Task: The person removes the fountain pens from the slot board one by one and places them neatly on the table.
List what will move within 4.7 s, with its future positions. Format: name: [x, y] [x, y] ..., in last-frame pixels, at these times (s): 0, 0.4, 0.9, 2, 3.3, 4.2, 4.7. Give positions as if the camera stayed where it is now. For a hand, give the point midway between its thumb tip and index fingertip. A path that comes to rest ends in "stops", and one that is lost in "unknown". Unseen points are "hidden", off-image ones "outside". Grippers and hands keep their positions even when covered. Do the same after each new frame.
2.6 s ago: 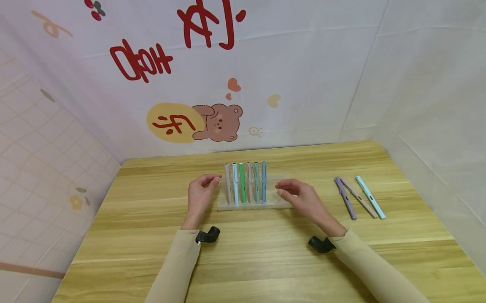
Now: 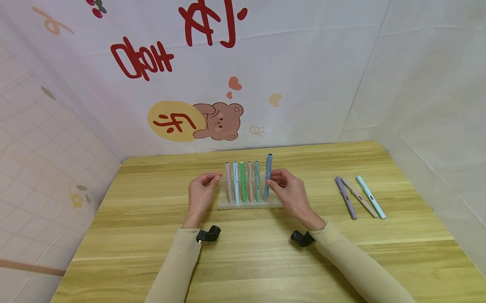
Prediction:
steel blue fountain pen: [268, 176] [273, 172] [283, 169] [309, 170] [332, 181] [334, 192] [334, 194]
right hand: [268, 179] [273, 175] [283, 173] [310, 173] [335, 183] [336, 192] [337, 196]

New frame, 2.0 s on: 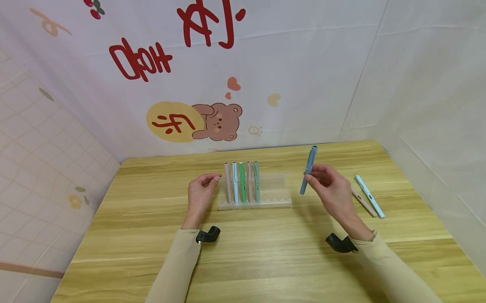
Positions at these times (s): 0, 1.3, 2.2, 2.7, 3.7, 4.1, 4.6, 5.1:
steel blue fountain pen: [308, 170] [331, 181] [335, 191] [335, 194] stops
right hand: [309, 173] [334, 183] [335, 192] [336, 196] [334, 198] [344, 193] [354, 202] [352, 205]

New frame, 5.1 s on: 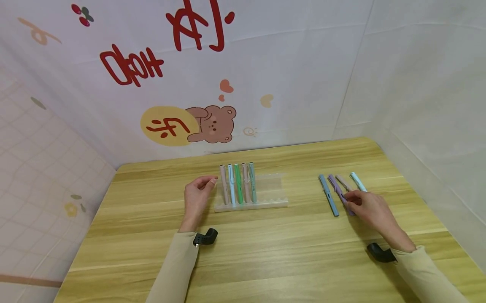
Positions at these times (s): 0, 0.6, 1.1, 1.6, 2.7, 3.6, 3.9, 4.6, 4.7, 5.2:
beige fountain pen: [344, 184] [351, 192] stops
right hand: [348, 202] [358, 193] [356, 197] [357, 198] [353, 178] [296, 182] [280, 185] [258, 190] [257, 190] [255, 187]

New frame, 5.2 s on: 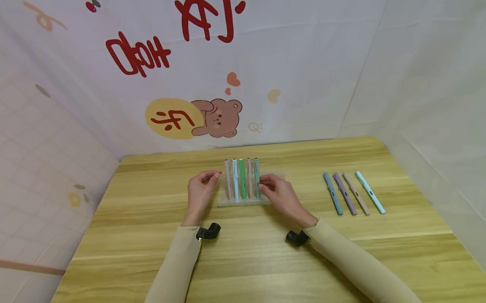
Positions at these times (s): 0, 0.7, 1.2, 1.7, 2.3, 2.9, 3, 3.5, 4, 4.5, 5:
sage green fountain pen: [257, 178] [257, 178] [259, 176] [261, 173] [276, 167] [305, 163] [310, 163] [335, 164] [355, 166] [368, 168] [376, 172]
right hand: [259, 184] [258, 184] [260, 181] [262, 177] [276, 173] [306, 169] [311, 169] [338, 169] [359, 172] [373, 173] [384, 176]

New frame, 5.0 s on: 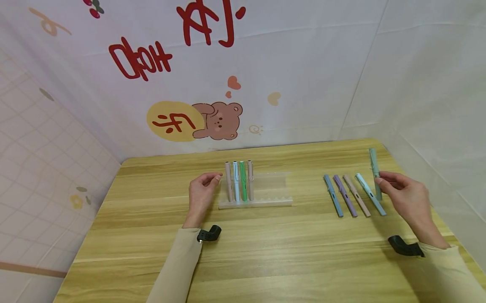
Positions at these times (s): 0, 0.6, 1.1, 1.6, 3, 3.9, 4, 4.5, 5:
sage green fountain pen: [376, 174] [384, 178] [383, 184] [387, 191] [388, 197] [378, 196] stops
right hand: [383, 178] [387, 181] [385, 186] [387, 192] [388, 196] [390, 192] [389, 191] [372, 181] [343, 183]

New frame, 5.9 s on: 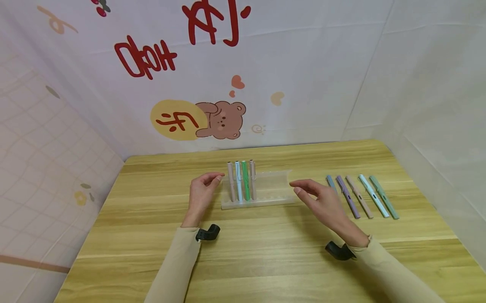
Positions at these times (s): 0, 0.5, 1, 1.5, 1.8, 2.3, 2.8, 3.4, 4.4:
right hand: [295, 188] [277, 189] [264, 189] [260, 186] [257, 186] [255, 186] [254, 188] [254, 189] [258, 181]

